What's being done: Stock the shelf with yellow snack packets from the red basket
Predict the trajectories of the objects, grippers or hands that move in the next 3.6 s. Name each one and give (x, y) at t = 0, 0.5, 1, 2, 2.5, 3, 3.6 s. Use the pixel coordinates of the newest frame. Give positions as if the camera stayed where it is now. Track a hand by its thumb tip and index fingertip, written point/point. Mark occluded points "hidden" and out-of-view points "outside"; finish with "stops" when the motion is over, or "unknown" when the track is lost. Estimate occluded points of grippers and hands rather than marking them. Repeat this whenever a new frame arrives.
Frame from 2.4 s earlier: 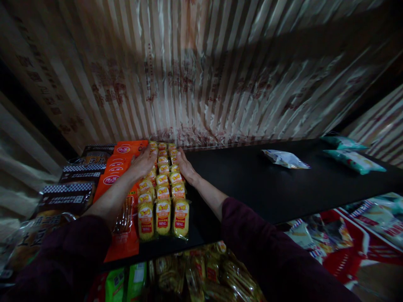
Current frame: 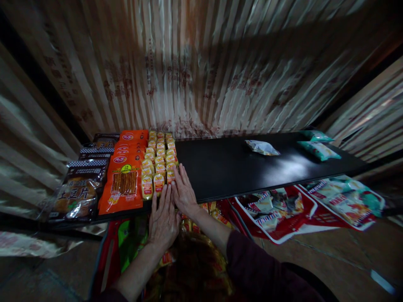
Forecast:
left hand: (178, 212)/(175, 190) (179, 212)/(175, 191) (178, 212)/(175, 192) (178, 213)/(177, 192) (176, 211)/(177, 192) (175, 217)/(177, 197) (186, 280)/(190, 251)
right hand: (173, 183)/(174, 168) (174, 184)/(176, 167) (175, 185)/(177, 167) (175, 194)/(174, 177) (174, 196)/(173, 178) (176, 211)/(173, 190) (179, 261)/(173, 248)

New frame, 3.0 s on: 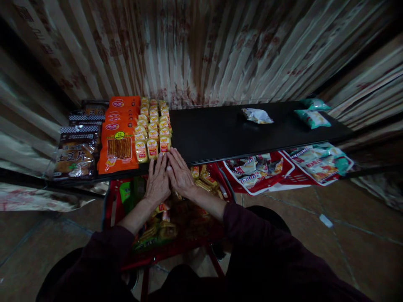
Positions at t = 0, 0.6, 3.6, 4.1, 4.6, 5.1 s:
left hand: (169, 175)/(171, 158) (178, 219)/(182, 200) (158, 206)/(159, 205) (167, 207)/(167, 201) unknown
right hand: (169, 168)/(166, 152) (172, 206)/(168, 199) (171, 205)/(169, 206) (172, 204)/(168, 204) (173, 199)/(170, 189) (172, 196)/(171, 183)

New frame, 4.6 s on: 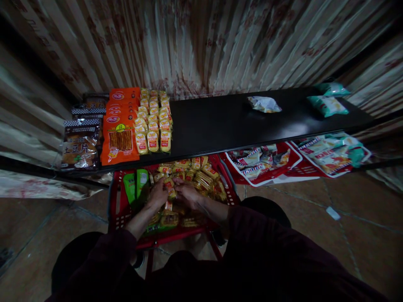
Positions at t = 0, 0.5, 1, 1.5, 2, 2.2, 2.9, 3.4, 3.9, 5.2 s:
right hand: (174, 190)/(171, 181) (173, 187)/(172, 175) (173, 187)/(170, 173) (174, 182)/(171, 177) (179, 175)/(176, 175) (180, 175)/(176, 175) (179, 173)/(175, 172) (178, 175)/(173, 178) (177, 178)/(172, 180) (175, 177)/(169, 174)

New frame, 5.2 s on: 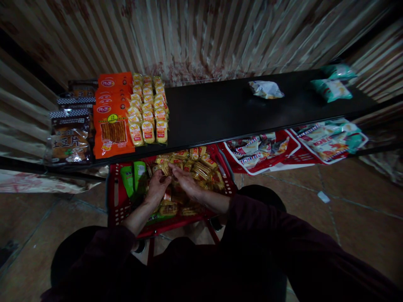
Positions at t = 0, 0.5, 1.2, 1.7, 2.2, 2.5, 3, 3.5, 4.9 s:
yellow snack packet with red label: (165, 169) (165, 171) (166, 172) (165, 172) (167, 173) (167, 169) (165, 166) (168, 166) (176, 167)
left hand: (172, 177)/(167, 172) (168, 176)/(166, 172) (169, 175)/(167, 169) (167, 178)/(166, 171) (169, 179)/(167, 172) (170, 178)/(167, 170) (171, 178)/(168, 169) (170, 177)/(165, 167) (171, 173)/(171, 164)

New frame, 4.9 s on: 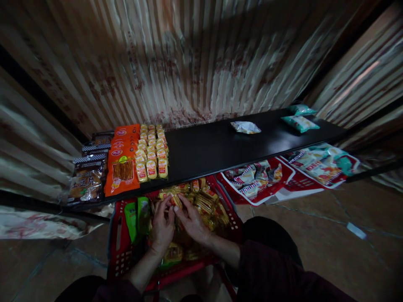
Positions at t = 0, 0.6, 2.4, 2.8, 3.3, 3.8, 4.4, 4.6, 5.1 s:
yellow snack packet with red label: (176, 200) (177, 185) (170, 125) (168, 126) (168, 127) stops
left hand: (171, 208)/(171, 198) (176, 199)/(180, 187) (173, 130)/(176, 128) (173, 131)/(174, 132) unknown
right hand: (176, 207)/(175, 195) (183, 192)/(178, 184) (172, 131)/(173, 127) (172, 132)/(171, 128) (171, 133)/(169, 130) (170, 131)/(168, 125) (165, 129)/(165, 127) (170, 131)/(167, 129) (165, 134)/(164, 133)

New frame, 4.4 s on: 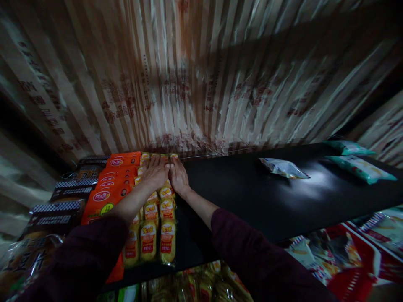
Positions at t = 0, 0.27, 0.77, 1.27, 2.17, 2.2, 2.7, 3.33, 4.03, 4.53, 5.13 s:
left hand: (167, 165)/(164, 159) (166, 170)/(159, 160) (156, 181)/(148, 170) (166, 198)/(160, 178) unknown
right hand: (172, 164)/(172, 158) (179, 170)/(175, 163) (171, 173)/(170, 167) (183, 175)/(177, 170) outside outside outside outside outside outside outside

